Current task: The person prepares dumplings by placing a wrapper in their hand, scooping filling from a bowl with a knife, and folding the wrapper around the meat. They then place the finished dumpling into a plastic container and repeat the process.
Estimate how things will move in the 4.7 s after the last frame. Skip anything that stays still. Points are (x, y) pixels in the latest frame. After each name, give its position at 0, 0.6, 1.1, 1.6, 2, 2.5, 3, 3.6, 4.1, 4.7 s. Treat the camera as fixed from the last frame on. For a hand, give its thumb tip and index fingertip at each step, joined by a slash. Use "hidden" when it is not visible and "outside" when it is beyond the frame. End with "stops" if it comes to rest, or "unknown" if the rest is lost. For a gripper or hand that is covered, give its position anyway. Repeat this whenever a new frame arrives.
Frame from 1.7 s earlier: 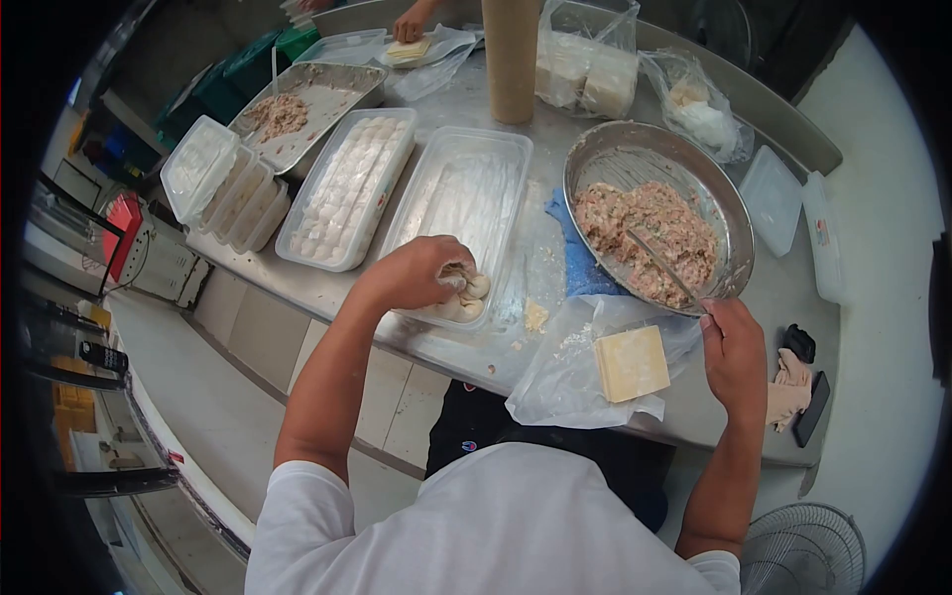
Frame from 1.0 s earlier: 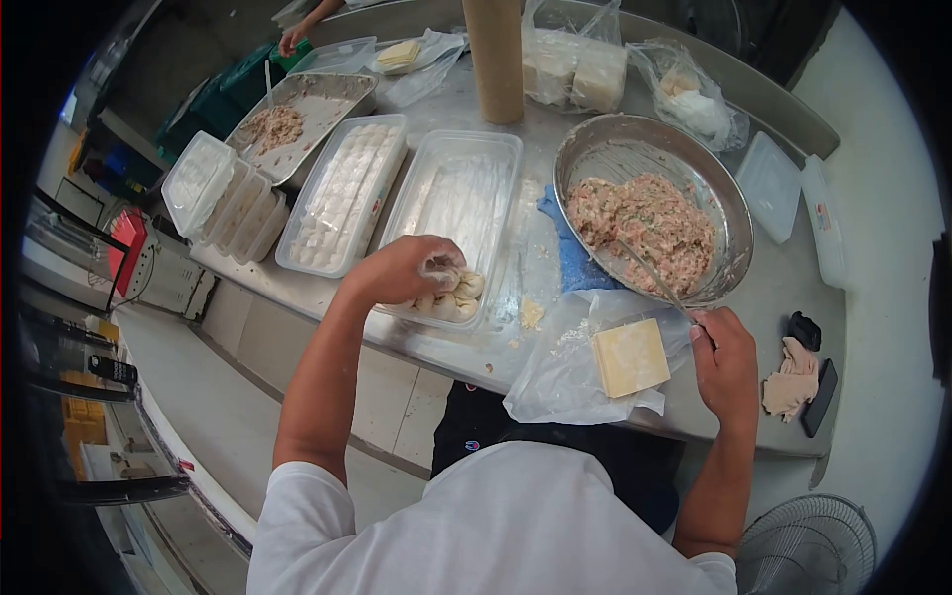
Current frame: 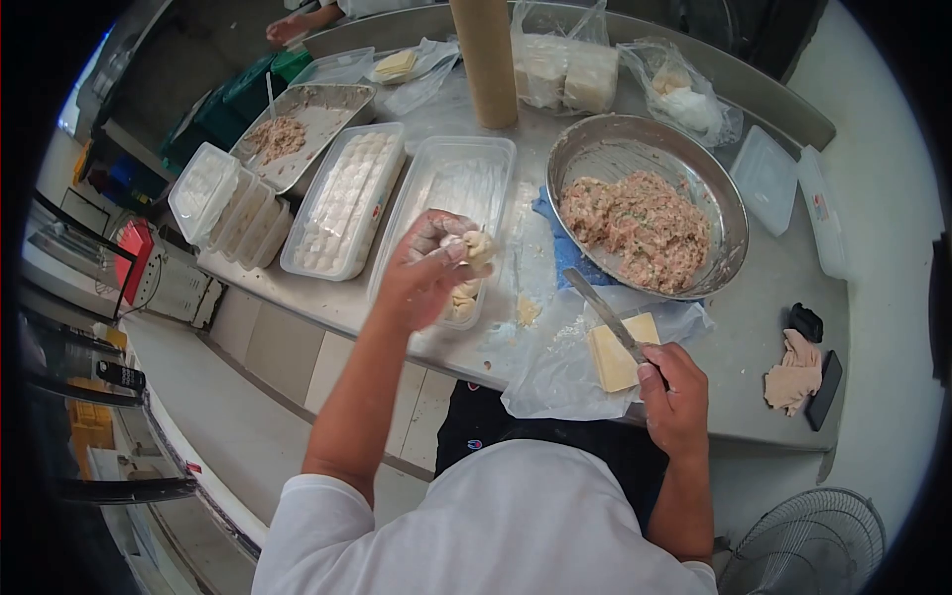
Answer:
metal knife: (613, 323) (612, 321) (607, 324) (606, 321) (630, 312) (678, 313) (673, 334) (706, 329) (689, 332) (691, 286)
yellow wrapper dumpling: (472, 248) (558, 269) (552, 273) (544, 271) (547, 270) (604, 324) (601, 327) (442, 274) (449, 283) hidden
left hand: (465, 249)/(466, 233) (560, 278)/(543, 253) (567, 291)/(547, 255) (560, 289)/(538, 250) (559, 282)/(539, 247) (605, 350)/(606, 315) (593, 339)/(604, 302) (442, 276)/(449, 253) (442, 285)/(458, 268) (446, 274)/(462, 256)
right hand: (644, 366)/(640, 348) (642, 371)/(640, 352) (640, 368)/(636, 347) (644, 369)/(640, 348) (650, 364)/(653, 343) (619, 343)/(634, 321) (617, 341)/(626, 330) (662, 352)/(665, 347) (656, 353)/(661, 351) (716, 311)/(708, 287)

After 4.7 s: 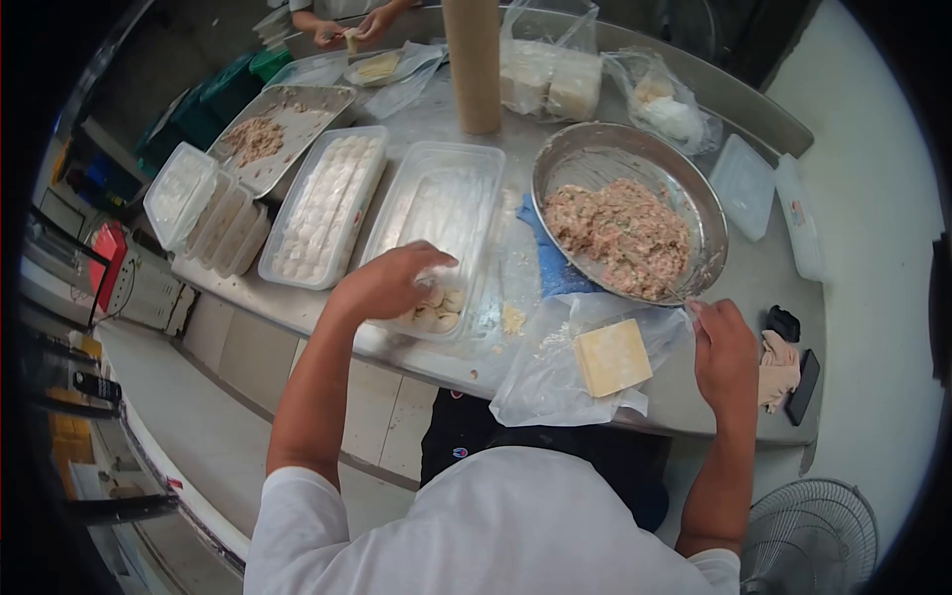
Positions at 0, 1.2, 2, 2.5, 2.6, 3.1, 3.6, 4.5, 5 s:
metal knife: (677, 293) (657, 285) (600, 308) (647, 291) (645, 287) (612, 297) (633, 314) (613, 288) (649, 287)
yellow wrapper dumpling: hidden (633, 353) (542, 288) (531, 286) (533, 286) (554, 269) (547, 288) (398, 280) (409, 297)
left hand: (431, 282)/(448, 264) (626, 352)/(627, 337) (521, 267)/(544, 253) (504, 259)/(526, 248) (506, 259)/(528, 249) (509, 250)/(536, 231) (567, 293)/(561, 277) (404, 288)/(409, 270) (391, 306)/(416, 281)
right hand: (702, 317)/(693, 294) (677, 298)/(676, 287) (655, 339)/(645, 319) (690, 304)/(681, 295) (690, 307)/(682, 294) (660, 333)/(654, 310) (668, 348)/(672, 331) (570, 351)/(571, 336) (640, 338)/(640, 319)

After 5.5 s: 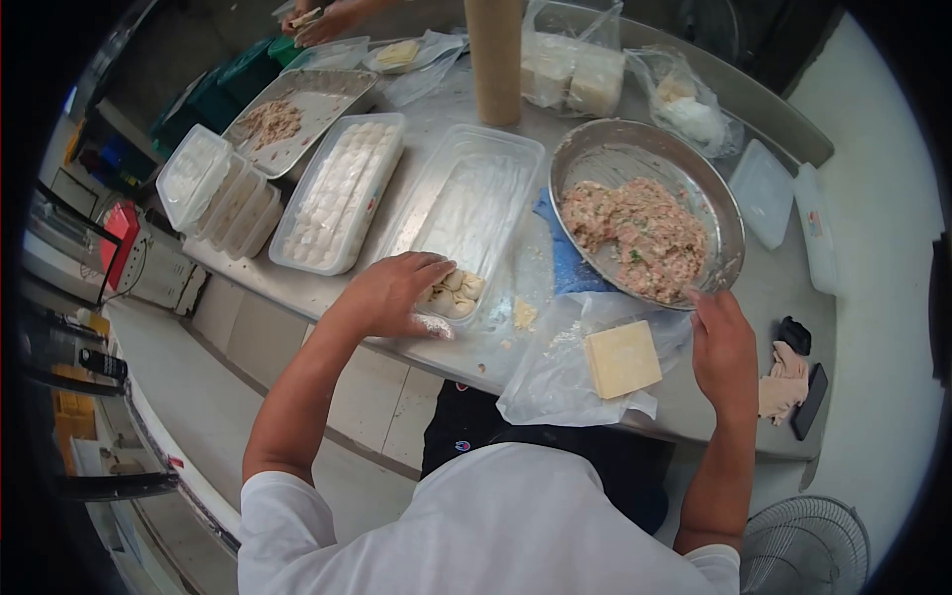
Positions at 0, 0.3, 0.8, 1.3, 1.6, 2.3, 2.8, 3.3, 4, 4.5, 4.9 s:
metal knife: (677, 284) (629, 268) (633, 260) (652, 283) (667, 266) (608, 314) (610, 304) (638, 327) (564, 283) (608, 291) (673, 283)
yellow wrapper dumpling: hidden hidden (641, 353) (643, 347) (568, 305) (550, 283) (565, 270) (542, 291) (498, 318) (419, 263) (415, 259)
left hand: (435, 333)/(449, 259) (545, 353)/(577, 302) (628, 387)/(637, 368) (626, 356)/(631, 332) (533, 284)/(554, 276) (526, 258)/(558, 250) (523, 259)/(546, 244) (559, 296)/(550, 282) (469, 323)/(491, 304) (403, 259)/(430, 248) (547, 333)/(577, 299)
right hand: (699, 313)/(694, 288) (670, 283)/(654, 269) (666, 274)/(655, 263) (682, 291)/(683, 293) (693, 280)/(689, 272) (656, 343)/(646, 324) (657, 344)/(651, 319) (660, 362)/(661, 340) (526, 341)/(522, 319) (593, 350)/(590, 327) (708, 300)/(702, 288)

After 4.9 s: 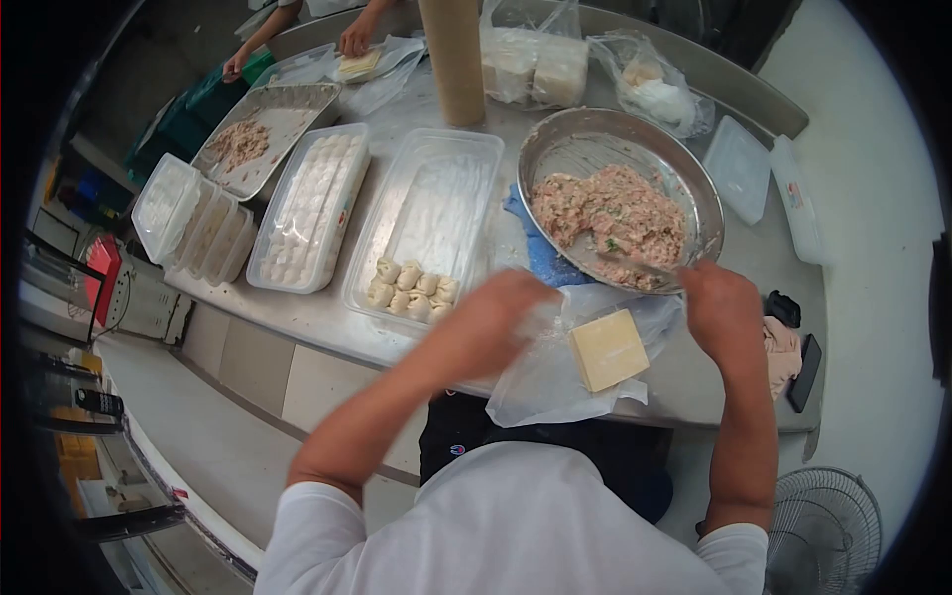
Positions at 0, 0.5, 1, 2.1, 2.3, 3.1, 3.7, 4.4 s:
metal knife: (652, 269) (613, 248) (621, 248) (635, 266) (628, 268) (669, 277) (622, 310) (676, 266)
yellow wrapper dumpling: hidden (624, 334) (534, 307) (561, 289) (557, 286) (535, 293) (535, 274) (534, 265)
left hand: (527, 332)/(554, 295) (614, 349)/(615, 332) (510, 280)/(531, 274) (524, 255)/(562, 246) (518, 252)/(558, 241) (504, 265)/(534, 256) (499, 245)/(539, 230) (494, 235)/(535, 221)
right hand: (689, 283)/(683, 272) (652, 264)/(647, 258) (659, 260)/(655, 256) (662, 277)/(663, 270) (655, 281)/(654, 272) (698, 288)/(701, 291) (665, 338)/(653, 317) (719, 294)/(716, 287)

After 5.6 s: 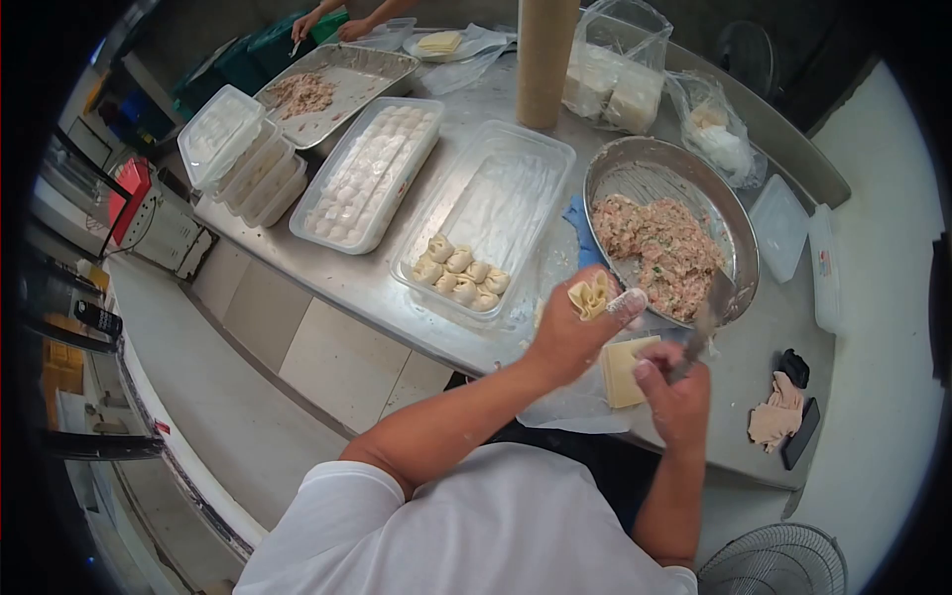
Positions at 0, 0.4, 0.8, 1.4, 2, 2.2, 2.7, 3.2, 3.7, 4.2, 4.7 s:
metal knife: (701, 330) (697, 296) (684, 291) (684, 290) (671, 296) (690, 291) (710, 307) (672, 288) (720, 316) (679, 341) (679, 339)
yellow wrapper dumpling: (591, 295) (623, 329) (486, 238) (497, 249) (507, 260) stops
left hand: (634, 293)/(628, 304) (617, 334)/(633, 300) (491, 240)/(494, 227) (494, 249)/(518, 229) (638, 398)/(647, 382) (643, 400)/(651, 379) (656, 391)/(660, 368) (654, 386)/(655, 373) (649, 369)/(654, 354) stops
right hand: (630, 363)/(635, 356) (632, 329)/(628, 314) (630, 344)/(629, 328) (703, 328)/(697, 303) (700, 315)/(695, 300) (716, 315)/(713, 298) (729, 339)/(728, 322) (698, 301)/(693, 290) (709, 354)/(721, 335) (668, 379)/(683, 357) (664, 378)/(680, 357)

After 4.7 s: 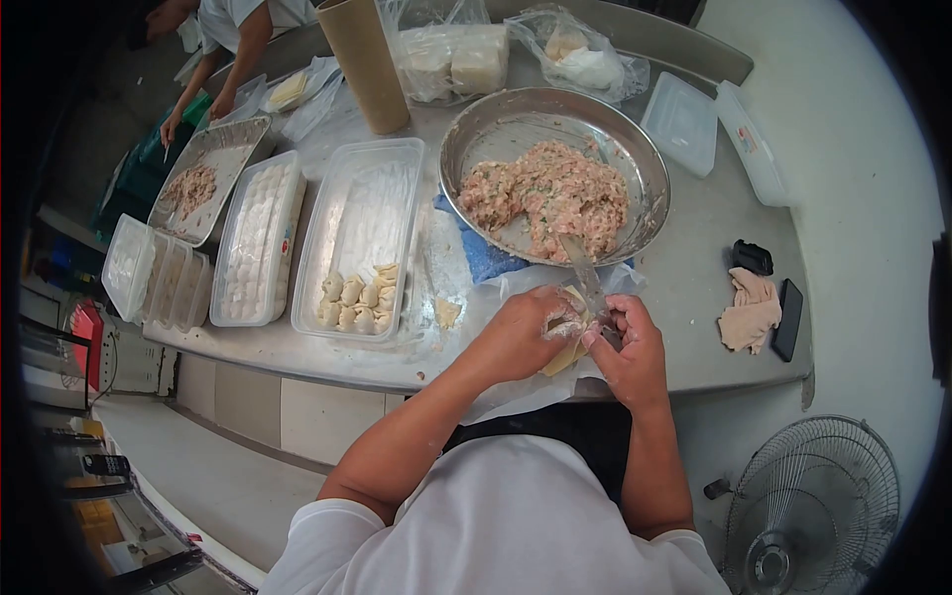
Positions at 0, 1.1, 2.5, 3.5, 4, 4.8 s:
metal knife: (589, 283) (508, 299) (503, 249) (526, 227) (530, 224) (629, 245)
yellow wrapper dumpling: (571, 315) (460, 278) (385, 270) (371, 274) stops
left hand: (570, 334)/(574, 310) (421, 253)/(451, 238) (378, 282)/(378, 266) (545, 355)/(562, 328) (572, 357)/(576, 333) (583, 340)/(579, 324)
right hand: (588, 329)/(598, 301) (575, 332)/(556, 308) (478, 323)/(476, 305) (571, 236)/(558, 229) (570, 227)/(559, 221) (639, 281)/(638, 263)

